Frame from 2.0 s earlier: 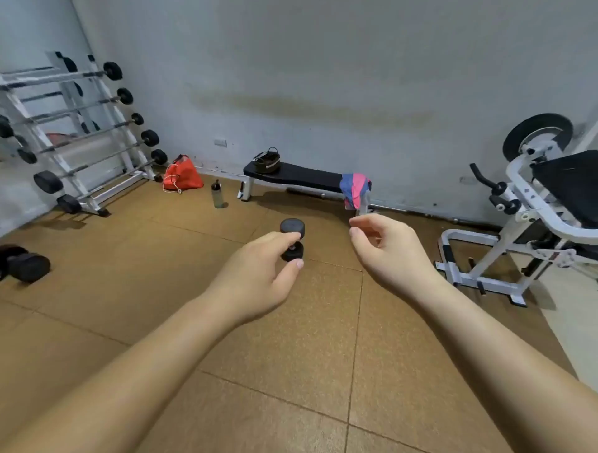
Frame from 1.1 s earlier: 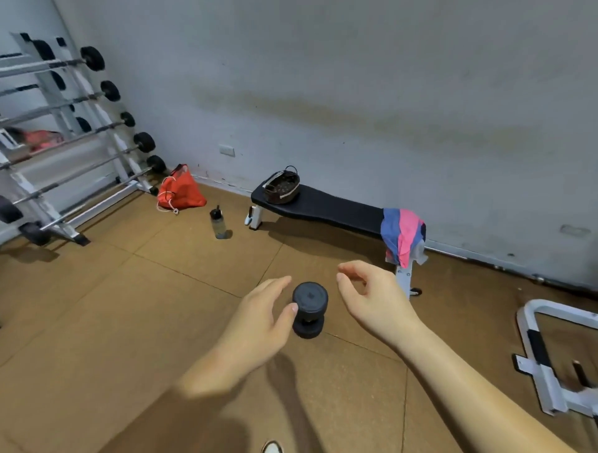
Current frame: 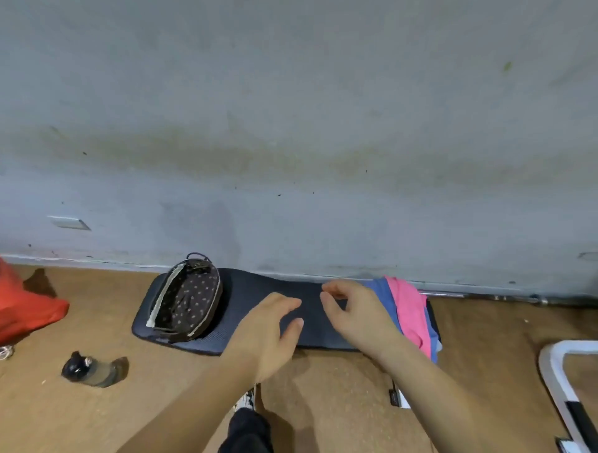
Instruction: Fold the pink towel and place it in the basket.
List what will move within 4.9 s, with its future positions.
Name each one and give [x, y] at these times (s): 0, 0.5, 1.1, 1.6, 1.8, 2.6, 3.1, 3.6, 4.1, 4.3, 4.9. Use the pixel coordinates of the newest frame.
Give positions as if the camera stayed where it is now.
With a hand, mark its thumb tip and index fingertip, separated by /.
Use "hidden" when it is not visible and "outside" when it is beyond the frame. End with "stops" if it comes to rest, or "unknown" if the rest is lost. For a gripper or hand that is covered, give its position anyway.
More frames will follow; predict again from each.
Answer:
pink towel: [411, 313] [411, 313] [422, 312] [391, 326] [360, 328] [324, 329] [311, 343] [297, 359] [299, 342] [278, 329] [280, 324]
left hand: [300, 319]/[301, 298] [334, 250]/[338, 244] [364, 305]/[368, 303] [359, 308]/[367, 304] [345, 299]/[347, 284] [306, 310]/[307, 304] [294, 323]/[294, 320] [287, 337]/[289, 332] [255, 322]/[262, 318] [256, 300]/[252, 300] [264, 312]/[259, 304]
right hand: [323, 295]/[320, 290] [360, 256]/[359, 264] [396, 303]/[398, 306] [388, 290]/[389, 294] [360, 297]/[360, 310] [313, 307]/[312, 305] [305, 344]/[305, 324] [310, 343]/[307, 334] [309, 326]/[308, 323] [304, 299]/[306, 298] [293, 303]/[293, 298]

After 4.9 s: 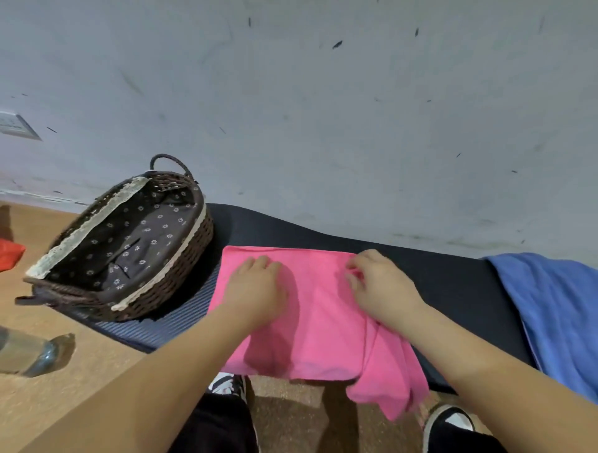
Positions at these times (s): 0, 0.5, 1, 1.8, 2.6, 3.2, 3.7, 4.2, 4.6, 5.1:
pink towel: [313, 318] [305, 317] [329, 319] [312, 300] [334, 300] [358, 307] [375, 291] [366, 296] [377, 283] [395, 287]
left hand: [283, 287]/[275, 271] [287, 268]/[267, 235] [332, 284]/[328, 277] [392, 301]/[398, 294] [390, 316]/[392, 296] [457, 325]/[440, 293] [502, 318]/[494, 272] [500, 324]/[495, 283] [517, 282]/[487, 268] [510, 272]/[509, 273]
right hand: [348, 273]/[346, 265] [333, 292]/[343, 262] [380, 315]/[398, 318] [375, 367]/[396, 327] [484, 279]/[489, 265] [517, 307]/[520, 306] [512, 331]/[521, 298] [511, 343]/[525, 332] [535, 324]/[537, 325] [572, 346]/[556, 326]

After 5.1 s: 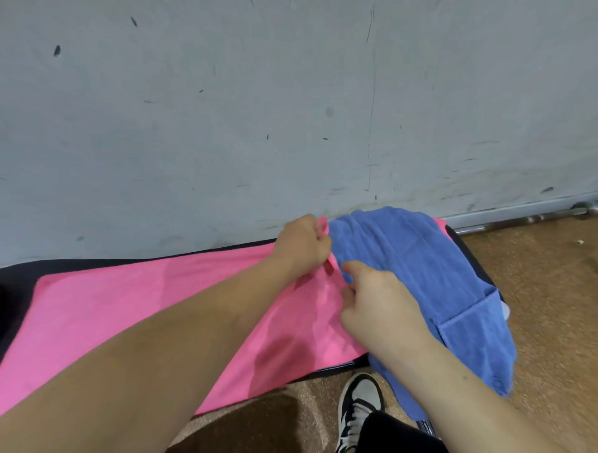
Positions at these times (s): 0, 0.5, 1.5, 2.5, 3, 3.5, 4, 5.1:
pink towel: [187, 299] [190, 342] [148, 340] [166, 345] [129, 341] [152, 346] [156, 342] [180, 340]
left hand: [320, 239]/[317, 240] [222, 233]/[224, 235] [94, 363]/[89, 354] [112, 380]/[130, 328] [43, 384]/[73, 321] [55, 380]/[51, 369] [35, 399]/[48, 374] [58, 369]/[59, 363]
right hand: [355, 296]/[344, 281] [250, 293]/[249, 301] [148, 370]/[166, 310] [138, 278]/[148, 279] [86, 243]/[101, 251] [107, 290]/[118, 265] [133, 256]/[138, 258] [198, 302]/[233, 268]

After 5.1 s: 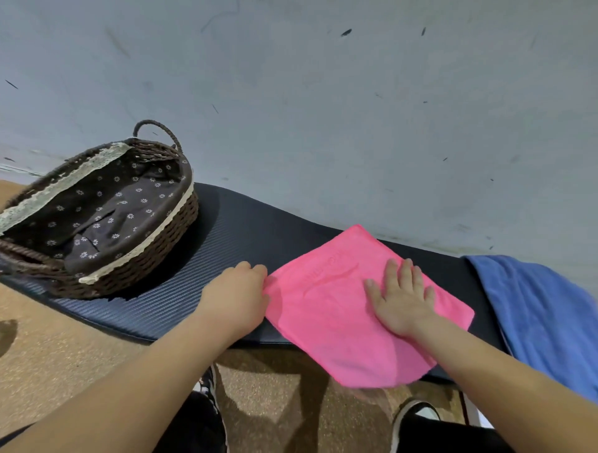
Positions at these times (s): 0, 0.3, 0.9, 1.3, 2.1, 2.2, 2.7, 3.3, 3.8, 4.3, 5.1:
pink towel: [355, 306] [369, 313] [361, 300] [369, 298] [363, 303] [371, 302] [375, 298] [378, 303] [377, 300] [380, 294] [376, 321]
left hand: [267, 288]/[262, 283] [271, 283]/[269, 285] [243, 289]/[251, 298] [271, 288]/[270, 292] [353, 296]/[337, 259] [359, 296]/[345, 258] [360, 313]/[346, 266] [336, 358]/[335, 311] [332, 341]/[324, 336] [323, 328]/[325, 321] [322, 272]/[320, 273]
right hand: [369, 280]/[394, 262] [320, 272]/[318, 263] [274, 271]/[277, 273] [287, 265]/[289, 248] [386, 283]/[398, 256] [397, 285]/[412, 261] [394, 326]/[400, 285] [408, 377]/[397, 341] [393, 386]/[404, 360] [424, 360]/[423, 362] [426, 291]/[439, 304]

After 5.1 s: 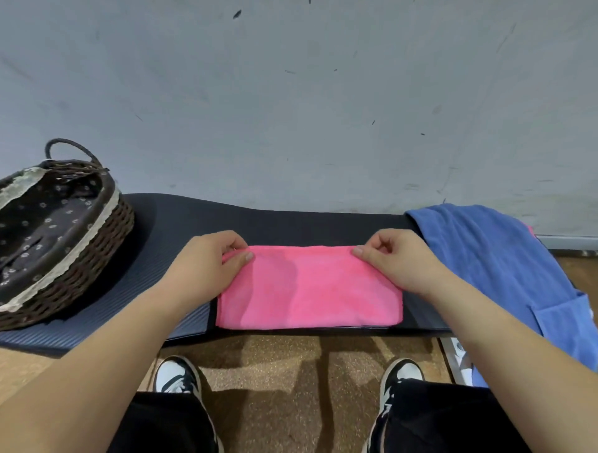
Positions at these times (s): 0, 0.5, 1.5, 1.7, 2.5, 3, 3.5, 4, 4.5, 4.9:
pink towel: [310, 287] [308, 279] [281, 276] [301, 276] [351, 275] [342, 279] [337, 278] [336, 267] [340, 272] [337, 273]
left hand: [249, 252]/[249, 254] [255, 251]/[250, 237] [228, 245]/[226, 242] [267, 234]/[269, 229] [343, 286]/[343, 255] [338, 293]/[342, 262] [317, 277]/[317, 246] [321, 272]/[332, 245] [342, 295]/[341, 265] [338, 294]/[334, 263]
right hand: [353, 249]/[369, 259] [347, 242]/[355, 246] [306, 275]/[311, 241] [322, 258]/[326, 237] [356, 259]/[365, 262] [350, 290]/[351, 254] [340, 305]/[343, 256] [326, 307]/[337, 247] [363, 274]/[356, 237] [345, 262]/[349, 270]

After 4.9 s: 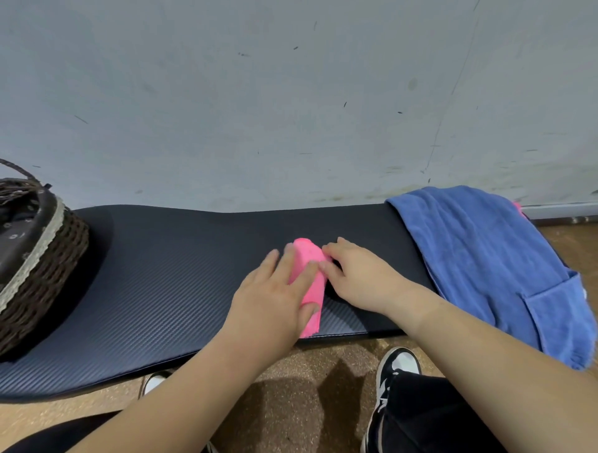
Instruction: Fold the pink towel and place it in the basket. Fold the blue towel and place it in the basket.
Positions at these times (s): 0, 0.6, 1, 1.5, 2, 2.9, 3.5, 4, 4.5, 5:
pink towel: [308, 282] [276, 282] [116, 276] outside [5, 227] outside hidden hidden hidden hidden
blue towel: [491, 266] [491, 266] [491, 266] [491, 266] [491, 266] [491, 266] [491, 266] [515, 265] [507, 259] [492, 270]
left hand: [314, 302]/[309, 267] [263, 302]/[259, 275] [141, 283]/[144, 233] outside outside/[8, 211] [11, 208]/[29, 202] [383, 260]/[388, 247] [399, 272]/[404, 253] [391, 252]/[395, 211] [360, 227]/[369, 225]
right hand: [321, 265]/[327, 272] [296, 295]/[302, 269] [213, 278]/[186, 224] outside [7, 237]/outside [68, 232]/[90, 212] [431, 239]/[443, 240] [440, 254]/[444, 259] [416, 225]/[420, 234] [394, 260]/[407, 232]

